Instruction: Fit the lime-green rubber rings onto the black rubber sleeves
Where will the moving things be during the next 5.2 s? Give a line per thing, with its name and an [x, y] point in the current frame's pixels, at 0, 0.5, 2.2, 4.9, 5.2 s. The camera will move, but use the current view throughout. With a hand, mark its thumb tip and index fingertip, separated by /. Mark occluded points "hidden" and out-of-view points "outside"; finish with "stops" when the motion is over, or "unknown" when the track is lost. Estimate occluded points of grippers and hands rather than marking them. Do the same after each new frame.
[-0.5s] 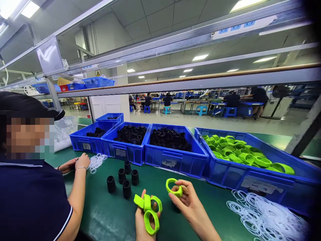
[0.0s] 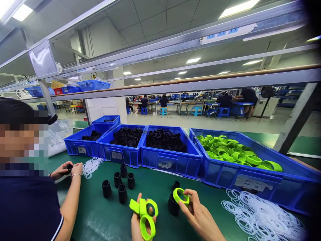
bunch of lime-green rubber rings: [144, 216] [145, 215] [139, 223] hidden hidden
lime-green rubber ring: [181, 196] [175, 197] [170, 205] stops
lime-green rubber ring: hidden hidden [183, 217] [176, 201] [176, 201]
left hand: [139, 203]/[138, 197] [141, 203]/[139, 196] [168, 178]/[166, 177] unknown
right hand: [180, 201]/[183, 196] [174, 199]/[176, 187] [183, 214]/[180, 207] [126, 207]/[121, 194] [122, 199]/[119, 191]

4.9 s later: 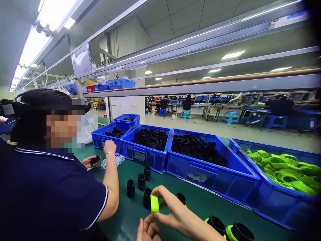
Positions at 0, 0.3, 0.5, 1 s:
bunch of lime-green rubber rings: hidden hidden [144, 240] [145, 233]
lime-green rubber ring: [155, 204] [146, 196] [149, 203] hidden
right hand: [160, 217]/[152, 200] [150, 205]/[145, 195] [153, 211]/[147, 198] outside/[139, 229]

